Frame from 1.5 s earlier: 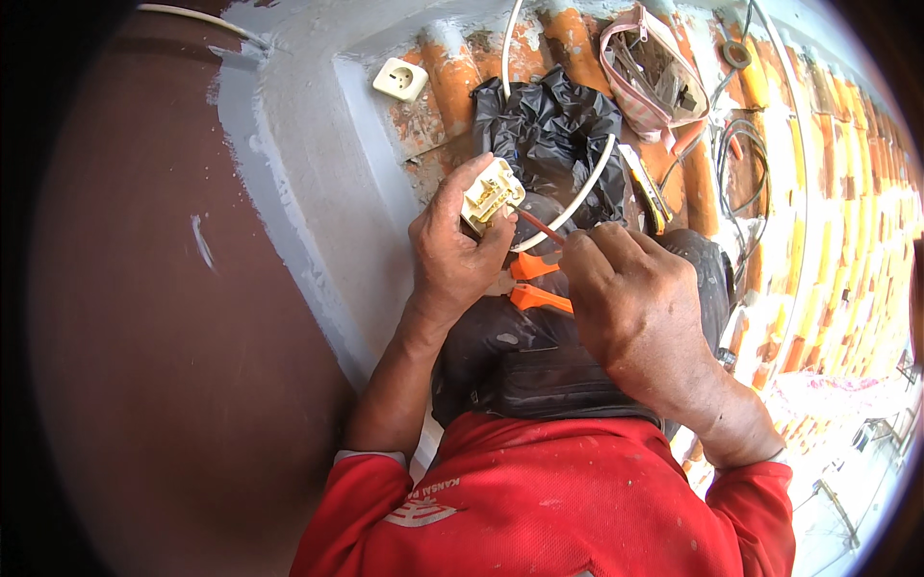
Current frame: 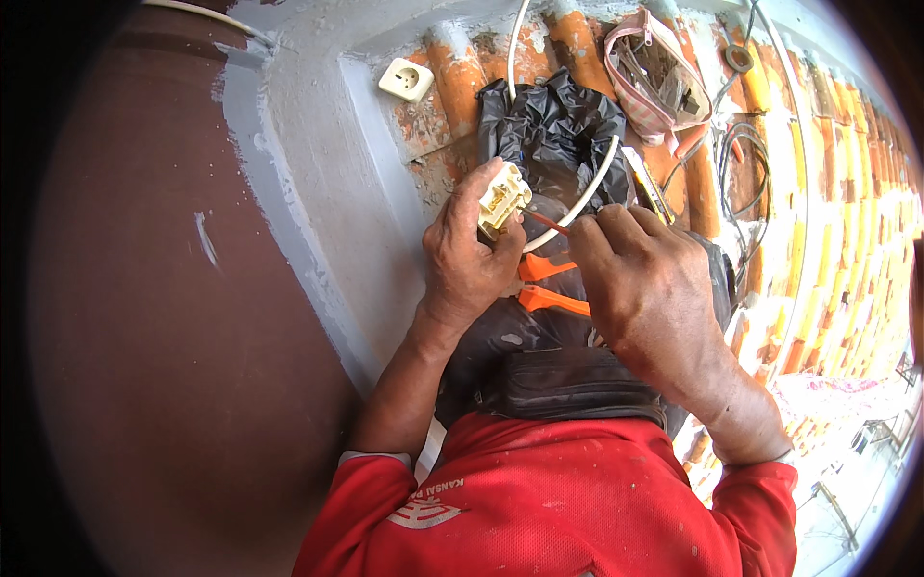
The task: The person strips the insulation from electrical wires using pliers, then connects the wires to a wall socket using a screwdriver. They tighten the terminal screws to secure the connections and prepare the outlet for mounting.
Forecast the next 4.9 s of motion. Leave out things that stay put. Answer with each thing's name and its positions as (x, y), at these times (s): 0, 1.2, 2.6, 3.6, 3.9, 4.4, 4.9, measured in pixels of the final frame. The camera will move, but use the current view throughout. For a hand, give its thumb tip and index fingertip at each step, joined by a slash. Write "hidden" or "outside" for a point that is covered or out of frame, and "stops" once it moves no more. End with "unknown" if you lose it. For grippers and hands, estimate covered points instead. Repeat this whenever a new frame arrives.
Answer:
cream socket base with brass terminals: (502, 199) (482, 191) (438, 179) (417, 81) (407, 77) (425, 72) (432, 80)
red tester screwdriver: (553, 225) (574, 190) (521, 241) (669, 86) (692, 109) (695, 104) (638, 191)
short white cable piece with stripped wires: (585, 198) (568, 221) (498, 220) (622, 323) (606, 362) (598, 350) (579, 342)
left hand: (510, 209)/(492, 159) (498, 207)/(472, 155) (440, 187)/(428, 140) (431, 102)/(341, 38) (414, 108)/(335, 28) (440, 96)/(360, 20) (445, 104)/(377, 26)
right hand: (594, 268)/(588, 242) (606, 223)/(604, 199) (545, 253)/(543, 227) (553, 128)/(514, 93) (553, 151)/(510, 119) (572, 132)/(530, 113) (547, 158)/(525, 107)

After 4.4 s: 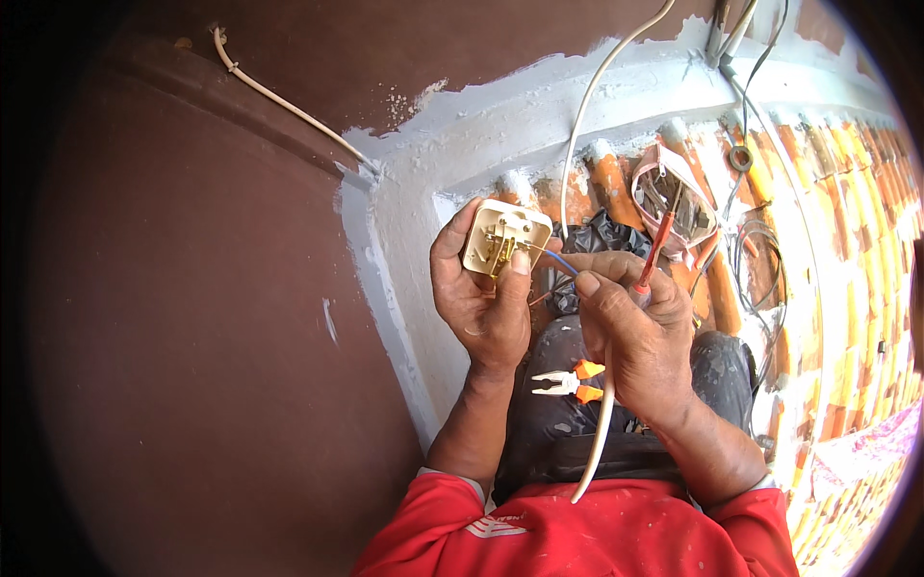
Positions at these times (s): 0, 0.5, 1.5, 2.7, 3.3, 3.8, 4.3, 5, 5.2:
cream socket base with brass terminals: (507, 239) (510, 243) (524, 244) (463, 254) (544, 270) (542, 254) (536, 289) (551, 273) (561, 274)
red tester screwdriver: (657, 245) (629, 307) (566, 297) (592, 230) (628, 237) (608, 257) (889, 168) (593, 315) (594, 316)
short white cable piece with stripped wires: (606, 404) (598, 403) (610, 410) (566, 340) (567, 356) stops
left hand: (515, 256)/(467, 199) (518, 260)/(476, 202) (523, 257)/(497, 204) (456, 260)/(438, 222) (551, 270)/(528, 235) (549, 261)/(525, 216) (536, 290)/(526, 259) (555, 284)/(545, 236) (571, 284)/(567, 236)
right hand: (586, 278)/(565, 267) (575, 293)/(563, 262) (567, 305)/(565, 271) (570, 265)/(576, 259) (611, 247)/(590, 247) (611, 268)/(597, 267) (833, 174)/(813, 167) (633, 316)/(625, 307) (634, 320)/(623, 311)

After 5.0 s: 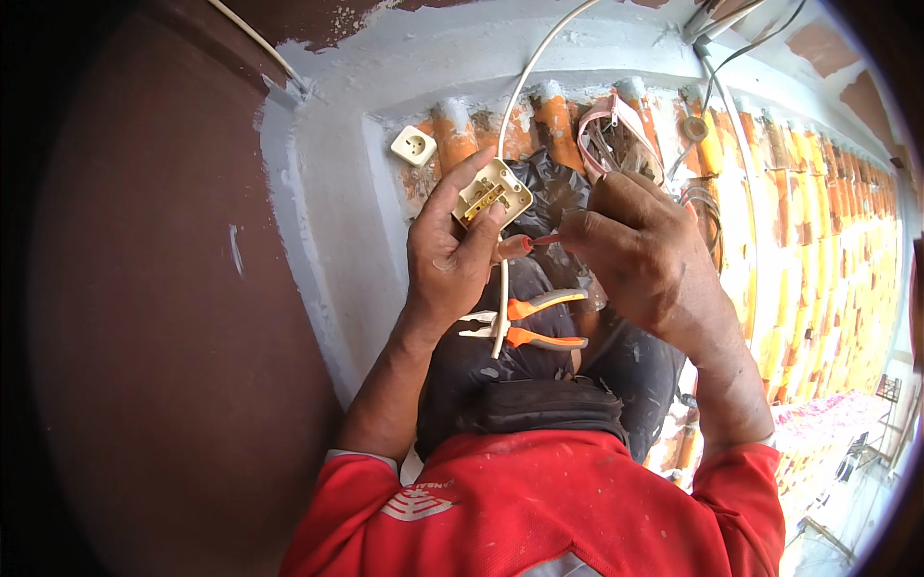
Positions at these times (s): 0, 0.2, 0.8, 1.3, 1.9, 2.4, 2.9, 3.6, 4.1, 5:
cream socket base with brass terminals: (491, 195) (503, 197) (521, 220) (482, 188) (452, 184) (453, 188) (456, 191) (461, 192) (460, 195) (453, 195)
red tester screwdriver: (540, 241) (541, 242) (535, 262) (541, 209) (533, 217) (520, 219) (520, 224) (515, 223) (514, 223) (507, 221)
left hand: (495, 206)/(489, 154) (513, 208)/(513, 158) (531, 218)/(534, 177) (489, 195)/(474, 146) (465, 201)/(437, 142) (462, 205)/(437, 147) (467, 209)/(441, 152) (465, 213)/(445, 152) (466, 213)/(444, 154) (462, 215)/(432, 157)
right hand: (585, 248)/(580, 235) (584, 252)/(577, 240) (573, 286)/(566, 263) (495, 260)/(502, 233) (593, 259)/(570, 226) (564, 256)/(568, 240) (564, 254)/(573, 252) (561, 260)/(558, 245) (568, 270)/(549, 244) (560, 260)/(551, 239)

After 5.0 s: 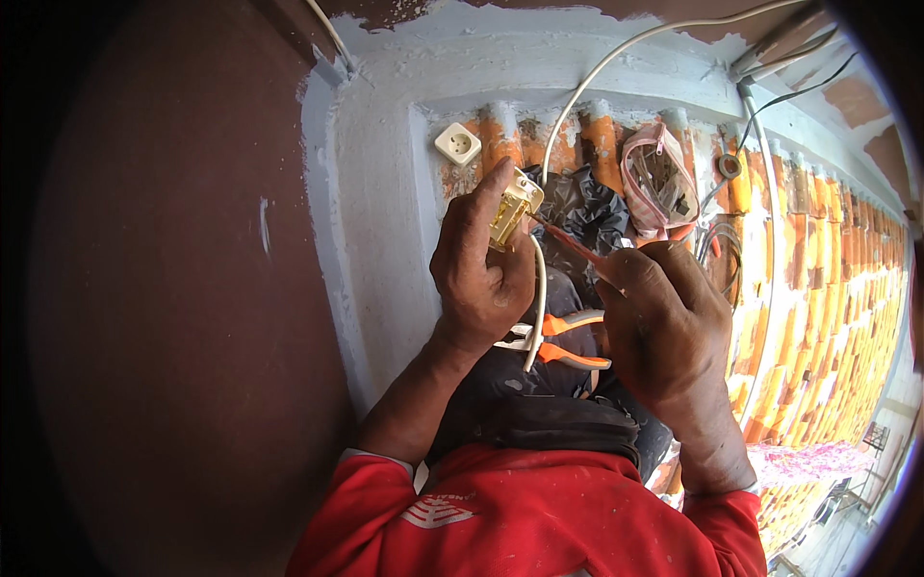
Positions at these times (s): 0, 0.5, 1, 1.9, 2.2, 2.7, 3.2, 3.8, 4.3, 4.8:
cream socket base with brass terminals: (514, 208) (512, 207) (436, 206) (483, 207) (473, 199) (475, 200) (477, 201) (480, 200) (484, 202) (490, 204)
red tester screwdriver: (572, 244) (571, 243) (529, 212) (558, 162) (553, 167) (553, 167) (563, 166) (551, 180) (577, 170) (548, 177)
short white cable piece with stripped wires: (543, 299) (543, 299) (540, 296) (591, 326) (573, 344) (574, 354) (582, 362) (560, 360) (580, 372) (575, 372)
left hand: (517, 229)/(501, 165) (514, 230)/(500, 166) (443, 205)/(420, 179) (476, 212)/(473, 167) (476, 204)/(456, 153) (486, 213)/(448, 154) (483, 213)/(448, 152) (488, 216)/(459, 150) (488, 219)/(458, 148) (493, 221)/(472, 153)
right hand: (616, 289)/(616, 269) (613, 291)/(621, 277) (543, 237)/(554, 240) (544, 213)/(540, 222) (541, 219)/(539, 234) (536, 227)/(533, 235) (539, 225)/(527, 233) (535, 231)/(531, 239) (539, 233)/(525, 229) (541, 236)/(538, 250)

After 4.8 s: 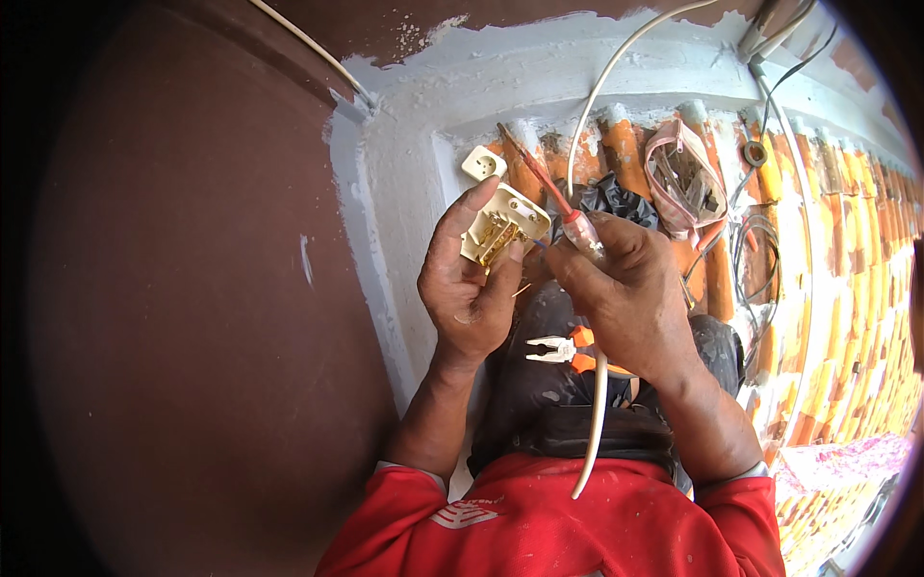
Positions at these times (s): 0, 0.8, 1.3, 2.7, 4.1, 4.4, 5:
cream socket base with brass terminals: (505, 226) (504, 224) (508, 224) (517, 220) (544, 242) (553, 256) (552, 258)
red tester screwdriver: (556, 195) (608, 184) (610, 183) (594, 179) (588, 221) (594, 237) (611, 249)
short white cable piece with stripped wires: (601, 382) (607, 378) (605, 385) (595, 369) (577, 363) (581, 371) (561, 368)
left hand: (510, 242)/(482, 180) (513, 241)/(473, 177) (515, 244)/(483, 176) (525, 233)/(495, 171) (555, 255)/(549, 204) (565, 270)/(563, 224) (566, 270)/(563, 228)
right hand: (554, 253)/(555, 266) (567, 249)/(558, 257) (565, 244)/(572, 268) (568, 234)/(568, 247) (576, 260)/(573, 268) (588, 277)/(588, 284) (620, 289)/(628, 272)

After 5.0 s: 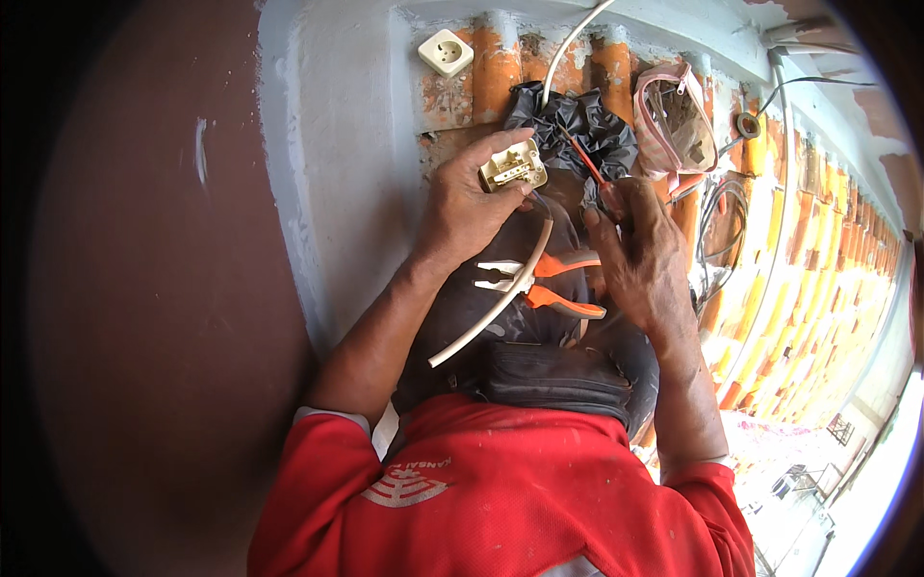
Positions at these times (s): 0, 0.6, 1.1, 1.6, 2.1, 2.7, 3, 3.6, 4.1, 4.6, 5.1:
cream socket base with brass terminals: (513, 166) (515, 167) (519, 169) (518, 171) (518, 173) (523, 177) (520, 179) (524, 182) (513, 160) (531, 161) (522, 177)
red tester screwdriver: (591, 169) (565, 202) (560, 198) (568, 202) (572, 205) (570, 213) (571, 217) (575, 220) (626, 179) (613, 151) (592, 160)
short white cable piece with stripped wires: (508, 297) (508, 297) (510, 297) (513, 300) (513, 302) (515, 304) (516, 309) (517, 308) (516, 294) (616, 332) (612, 324)
left hand: (528, 183)/(532, 134) (529, 184)/(534, 136) (531, 185)/(540, 136) (527, 184)/(538, 135) (530, 185)/(539, 137) (530, 190)/(544, 142) (528, 187)/(541, 145) (530, 188)/(546, 148) (529, 178)/(519, 120) (543, 188)/(557, 122) (525, 202)/(556, 144)
right hand: (594, 217)/(606, 200) (605, 239)/(602, 218) (602, 253)/(597, 219) (600, 234)/(613, 218) (604, 233)/(611, 221) (584, 234)/(617, 240) (589, 241)/(613, 254) (589, 238)/(604, 255) (590, 223)/(614, 236) (598, 198)/(594, 205) (575, 202)/(573, 210)

